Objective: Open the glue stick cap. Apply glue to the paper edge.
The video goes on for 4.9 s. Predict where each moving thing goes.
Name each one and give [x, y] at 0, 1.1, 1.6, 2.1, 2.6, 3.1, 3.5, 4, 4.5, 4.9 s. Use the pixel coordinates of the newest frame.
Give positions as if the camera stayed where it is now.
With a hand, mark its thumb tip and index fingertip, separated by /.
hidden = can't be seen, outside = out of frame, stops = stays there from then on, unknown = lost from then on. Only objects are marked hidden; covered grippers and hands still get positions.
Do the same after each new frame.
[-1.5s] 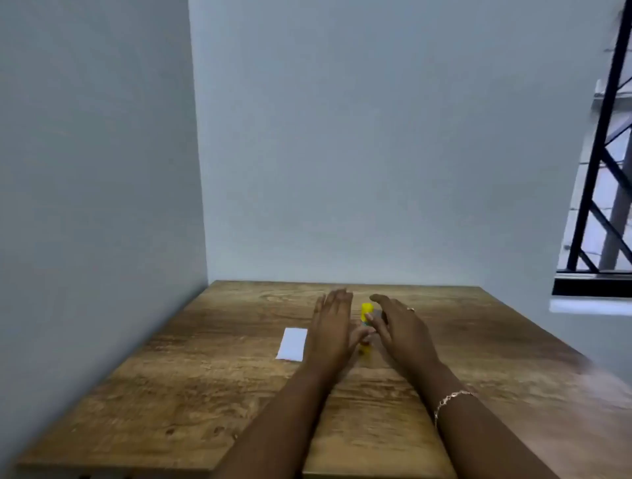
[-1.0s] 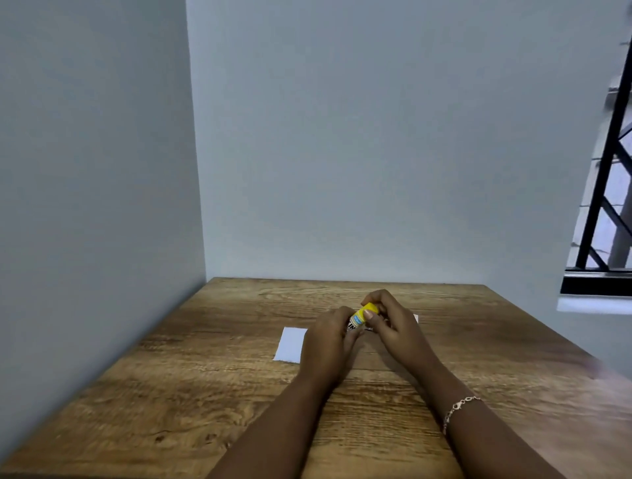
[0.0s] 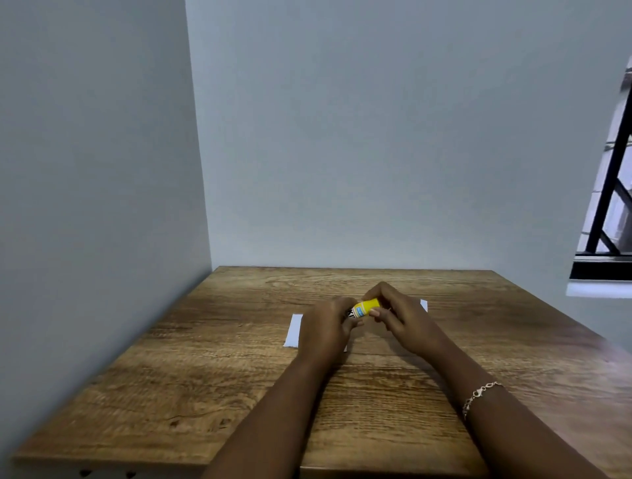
glue stick: [354, 312] [356, 315] [353, 315] [352, 318] [352, 319] [349, 319] [352, 317] [338, 307] stops
yellow glue stick cap: [371, 305] [375, 309] [375, 311] [373, 312] [369, 317] [366, 322] [368, 313] [380, 320] stops
left hand: [365, 315]/[360, 307] [361, 313]/[358, 304] [362, 314]/[357, 305] [360, 317]/[356, 311] [353, 313]/[354, 304] [339, 343]/[349, 325] [349, 311]/[350, 304] [352, 308]/[336, 299] [355, 305]/[330, 305] [353, 306]/[331, 306]
right hand: [369, 308]/[366, 304] [368, 308]/[370, 310] [365, 317]/[365, 305] [368, 310]/[369, 313] [362, 315]/[360, 309] [359, 325]/[354, 320] [368, 318]/[366, 311] [382, 321]/[372, 312] [356, 327]/[359, 307] [337, 330]/[348, 321]

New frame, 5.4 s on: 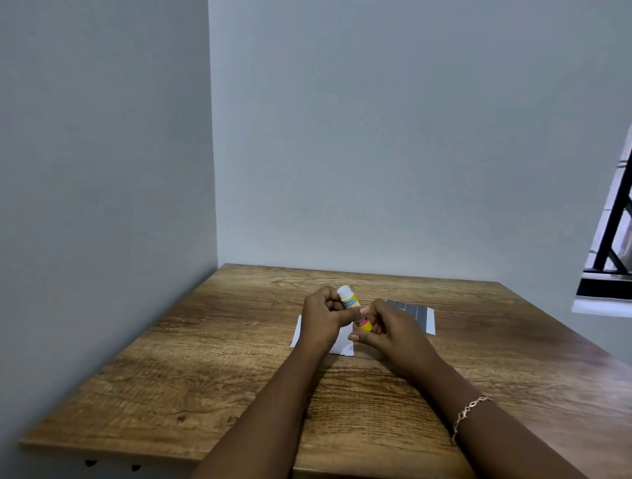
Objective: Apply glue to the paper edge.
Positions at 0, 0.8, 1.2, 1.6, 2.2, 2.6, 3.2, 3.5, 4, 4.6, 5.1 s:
left hand: [365, 311]/[350, 306] [366, 313]/[360, 301] [369, 311]/[363, 299] [374, 319]/[360, 308] [374, 311]/[354, 304] [377, 308]/[350, 302] [371, 309]/[357, 303] [371, 308]/[358, 303] [368, 306]/[353, 304] [367, 305]/[346, 305] [367, 305]/[344, 305]
right hand: [349, 337]/[369, 328] [359, 325]/[359, 324] [356, 325]/[366, 322] [360, 329]/[371, 326] [357, 327]/[371, 318] [356, 333]/[364, 315] [360, 331]/[371, 323] [365, 325]/[359, 319] [364, 325]/[355, 314] [355, 333]/[361, 318] [359, 332]/[365, 321]

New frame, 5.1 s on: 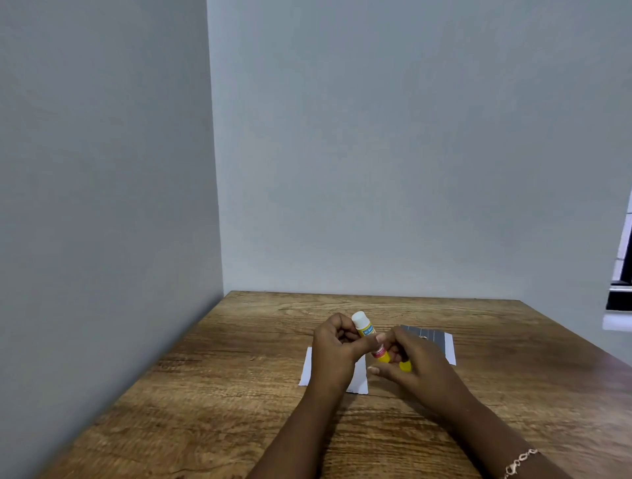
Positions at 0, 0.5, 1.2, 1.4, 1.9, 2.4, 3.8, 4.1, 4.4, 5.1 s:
white paper square: [357, 377] [357, 377] [357, 377] [357, 377] [357, 377] [357, 377] [357, 377] [357, 377] [357, 377] [340, 369]
left hand: [380, 337]/[355, 339] [380, 337]/[356, 339] [378, 338]/[367, 332] [376, 339]/[356, 342] [375, 335]/[355, 338] [374, 336]/[360, 335] [382, 337]/[372, 329] [383, 341]/[370, 335] [368, 321]/[361, 325] [327, 362]/[302, 351]
right hand: [372, 370]/[379, 356] [364, 368]/[381, 357] [374, 359]/[377, 361] [369, 372]/[371, 355] [367, 365]/[371, 353] [368, 362]/[370, 351] [373, 357]/[377, 361] [371, 354]/[366, 354] [377, 349]/[370, 344] [375, 353]/[371, 352]

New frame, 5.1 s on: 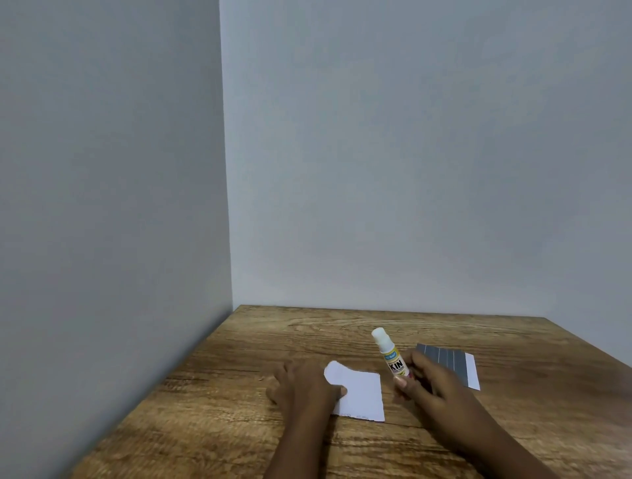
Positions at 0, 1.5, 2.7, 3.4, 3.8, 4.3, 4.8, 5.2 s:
glue stick: [392, 358] [417, 348] [375, 359] [383, 368] [391, 376] [404, 389] [416, 399] [418, 394]
white paper square: [354, 393] [372, 425] stops
left hand: [340, 384]/[313, 371] [351, 389]/[361, 389] [357, 390]/[362, 394] [357, 390]/[362, 394] [355, 392]/[359, 394] [355, 393]/[359, 394] [370, 394]/[359, 393] [374, 397]/[353, 370]
right hand: [392, 377]/[388, 376] [414, 345]/[409, 343] [364, 359]/[369, 363] [370, 370]/[385, 379] [377, 377]/[392, 388] [390, 392]/[399, 399] [407, 408]/[415, 408] [404, 394]/[419, 407]

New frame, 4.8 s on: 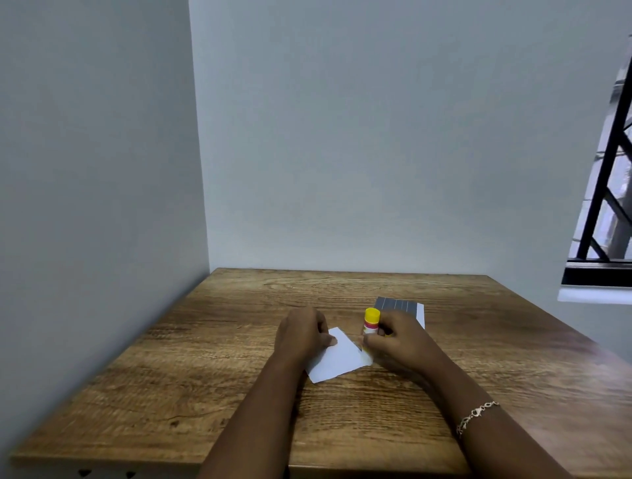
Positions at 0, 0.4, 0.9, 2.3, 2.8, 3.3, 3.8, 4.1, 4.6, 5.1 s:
glue stick: [370, 333] [372, 328] [380, 318] [365, 330] [355, 345] [361, 336] [378, 315] [383, 313] [386, 318] [376, 319]
white paper square: [337, 357] [336, 357] [341, 360] [344, 363] [340, 367] [339, 358] [346, 367] [348, 366] [344, 359] [345, 359]
left hand: [335, 334]/[325, 334] [338, 337]/[322, 317] [333, 337]/[314, 326] [333, 337]/[339, 340] [332, 336]/[336, 340] [348, 344]/[348, 323] [350, 347]/[338, 332] [339, 341]/[324, 337] [317, 330]/[325, 328] [339, 338]/[327, 330]
right hand: [363, 338]/[370, 340] [362, 329]/[371, 337] [370, 319]/[378, 328] [353, 336]/[363, 341] [343, 353]/[352, 357] [348, 342]/[352, 343] [366, 314]/[371, 319] [370, 310]/[377, 320] [373, 314]/[387, 326] [364, 318]/[376, 330]

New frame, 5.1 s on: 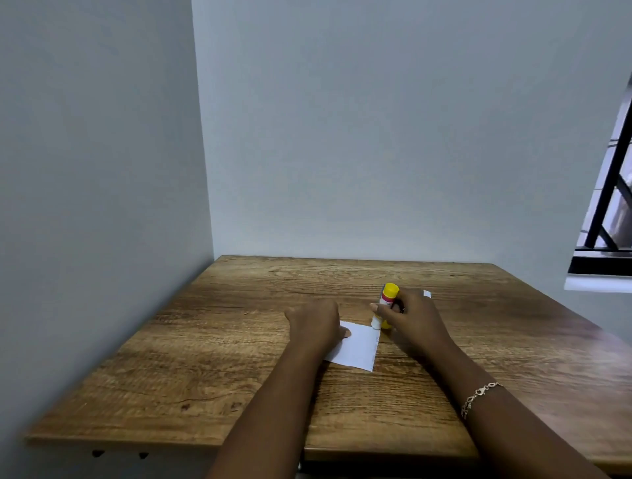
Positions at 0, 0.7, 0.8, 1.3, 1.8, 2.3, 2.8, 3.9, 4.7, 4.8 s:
glue stick: [384, 305] [380, 313] [378, 315] [370, 324] [368, 333] [374, 323] [379, 318] [384, 329] [358, 340] [357, 340]
white paper square: [352, 345] [351, 345] [350, 345] [350, 346] [346, 347] [350, 349] [355, 354] [353, 354] [341, 358] [340, 358]
left hand: [346, 324]/[334, 317] [346, 324]/[333, 317] [346, 324]/[333, 318] [347, 324]/[333, 318] [347, 323]/[339, 315] [361, 333]/[353, 312] [357, 332]/[329, 323] [357, 332]/[330, 322] [345, 327]/[331, 326] [344, 327]/[329, 323]
right hand: [372, 304]/[385, 316] [366, 315]/[380, 323] [364, 317]/[378, 324] [358, 331]/[373, 336] [353, 343]/[367, 346] [361, 324]/[365, 326] [365, 317]/[376, 325] [369, 334]/[385, 342] [344, 350]/[348, 348] [342, 352]/[347, 351]

